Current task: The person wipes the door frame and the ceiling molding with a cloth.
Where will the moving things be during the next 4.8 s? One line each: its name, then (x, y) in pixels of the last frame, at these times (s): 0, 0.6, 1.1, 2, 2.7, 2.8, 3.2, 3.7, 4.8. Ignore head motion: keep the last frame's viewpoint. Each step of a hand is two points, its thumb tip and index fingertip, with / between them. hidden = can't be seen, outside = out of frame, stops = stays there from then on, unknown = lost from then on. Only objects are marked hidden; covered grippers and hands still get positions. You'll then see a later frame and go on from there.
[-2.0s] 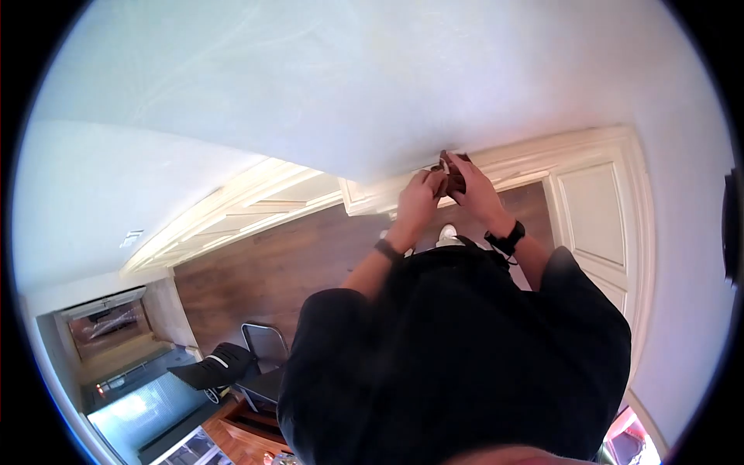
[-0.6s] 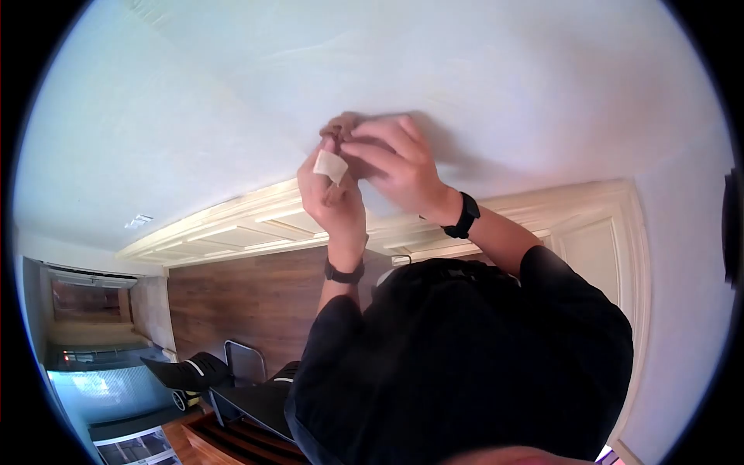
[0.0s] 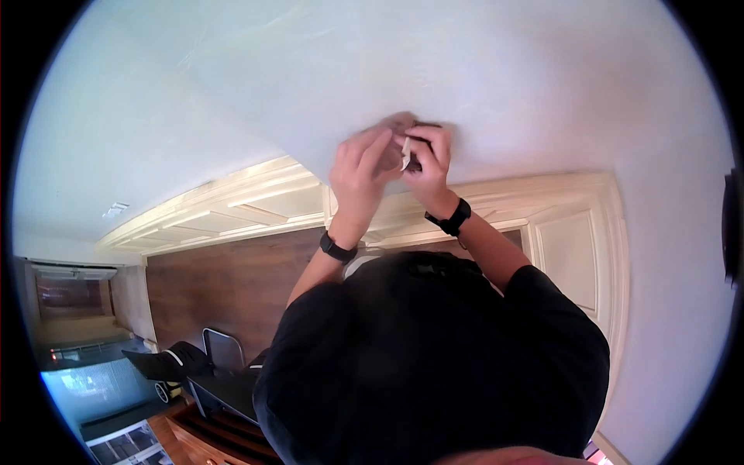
brown cloth with white tag: (405, 144) (309, 139) (398, 146) (428, 194) (383, 201) (372, 203) (361, 205) (393, 199) (513, 188)
left hand: (392, 165)/(389, 133) (310, 148)/(304, 125) (394, 167)/(387, 130) (422, 197)/(426, 190) (376, 204)/(382, 200) (364, 206)/(370, 202) (353, 214)/(353, 208) (388, 211)/(388, 206) (506, 194)/(505, 188)
right hand: (395, 150)/(401, 139) (334, 144)/(319, 131) (387, 154)/(395, 137) (429, 205)/(430, 192) (380, 210)/(382, 204) (371, 211)/(371, 206) (359, 214)/(360, 212) (392, 208)/(393, 204) (513, 195)/(514, 193)

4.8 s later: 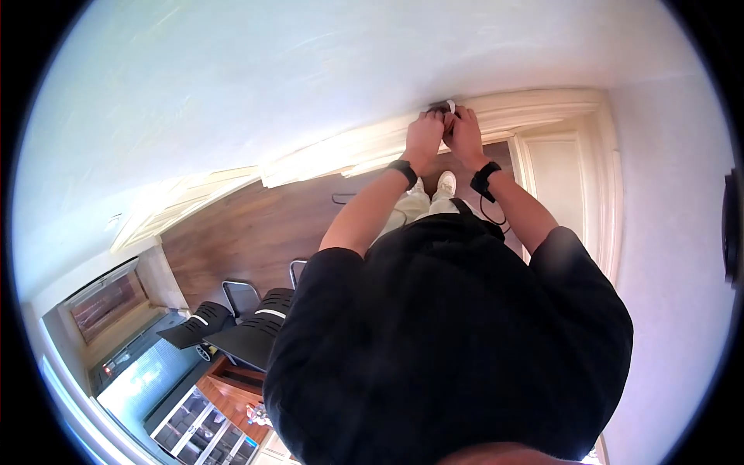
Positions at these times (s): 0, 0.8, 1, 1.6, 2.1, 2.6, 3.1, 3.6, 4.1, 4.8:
brown cloth with white tag: (445, 119) (365, 141) (373, 141) (480, 113) (568, 100) (618, 88) hidden (630, 54) hidden (606, 66)
left hand: (436, 127)/(437, 119) (366, 148)/(370, 138) (372, 149)/(374, 138) (473, 123)/(478, 112) (559, 108)/(558, 103) (601, 98)/(614, 83) unknown
right hand: (445, 127)/(445, 126) (371, 149)/(370, 145) (375, 147)/(373, 144) (483, 119)/(489, 119) (566, 111)/(570, 109) (607, 96)/(620, 82) unknown

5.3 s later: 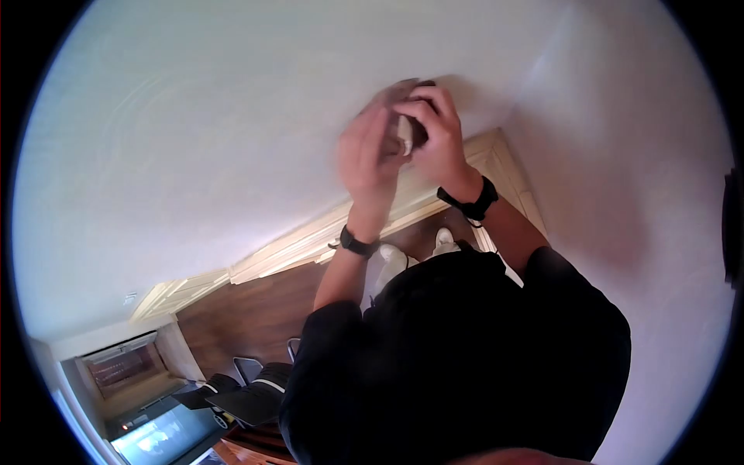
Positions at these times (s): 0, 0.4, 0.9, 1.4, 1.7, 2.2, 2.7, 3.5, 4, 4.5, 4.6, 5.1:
brown cloth with white tag: (402, 119) (413, 172) (389, 187) (435, 164) (478, 150) (523, 202) (524, 202) (541, 268) (551, 327) (562, 315) (578, 312) (616, 243)
left hand: (387, 138)/(388, 108) (405, 184)/(407, 169) (387, 193)/(387, 188) (430, 172)/(434, 170) (471, 158)/(479, 158) (513, 202)/(521, 202) (511, 204)/(518, 204) (545, 275)/(545, 274) (545, 323)/(546, 326) (554, 315)/(562, 314) (569, 313)/(584, 313) (600, 244)/(630, 239)
right hand: (393, 127)/(398, 105) (415, 179)/(414, 171) (391, 192)/(388, 187) (434, 173)/(435, 160) (477, 159)/(481, 150) (514, 209)/(521, 205) (513, 210)/(520, 205) (535, 270)/(541, 264) (542, 329)/(550, 323) (551, 319)/(564, 312) (563, 317)/(581, 308) (601, 245)/(623, 237)

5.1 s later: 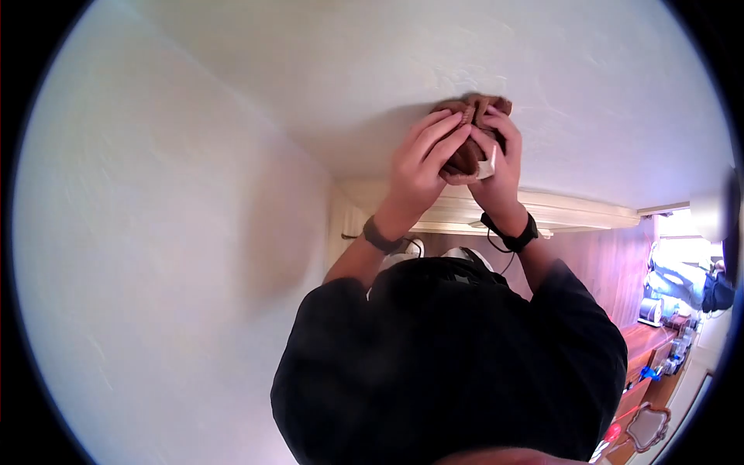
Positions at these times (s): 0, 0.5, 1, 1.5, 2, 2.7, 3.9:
brown cloth with white tag: (470, 138) (381, 104) (427, 133) (374, 96) (427, 137) (372, 146) (424, 150)
left hand: (463, 156)/(468, 126) (376, 119)/(360, 90) (428, 149)/(418, 118) (362, 112)/(355, 80) (427, 158)/(413, 125) (376, 149)/(360, 136) (430, 160)/(414, 138)
right hand: (467, 150)/(467, 127) (384, 123)/(374, 97) (419, 143)/(422, 121) (379, 113)/(369, 94) (409, 148)/(415, 126) (378, 151)/(368, 143) (410, 155)/(414, 141)

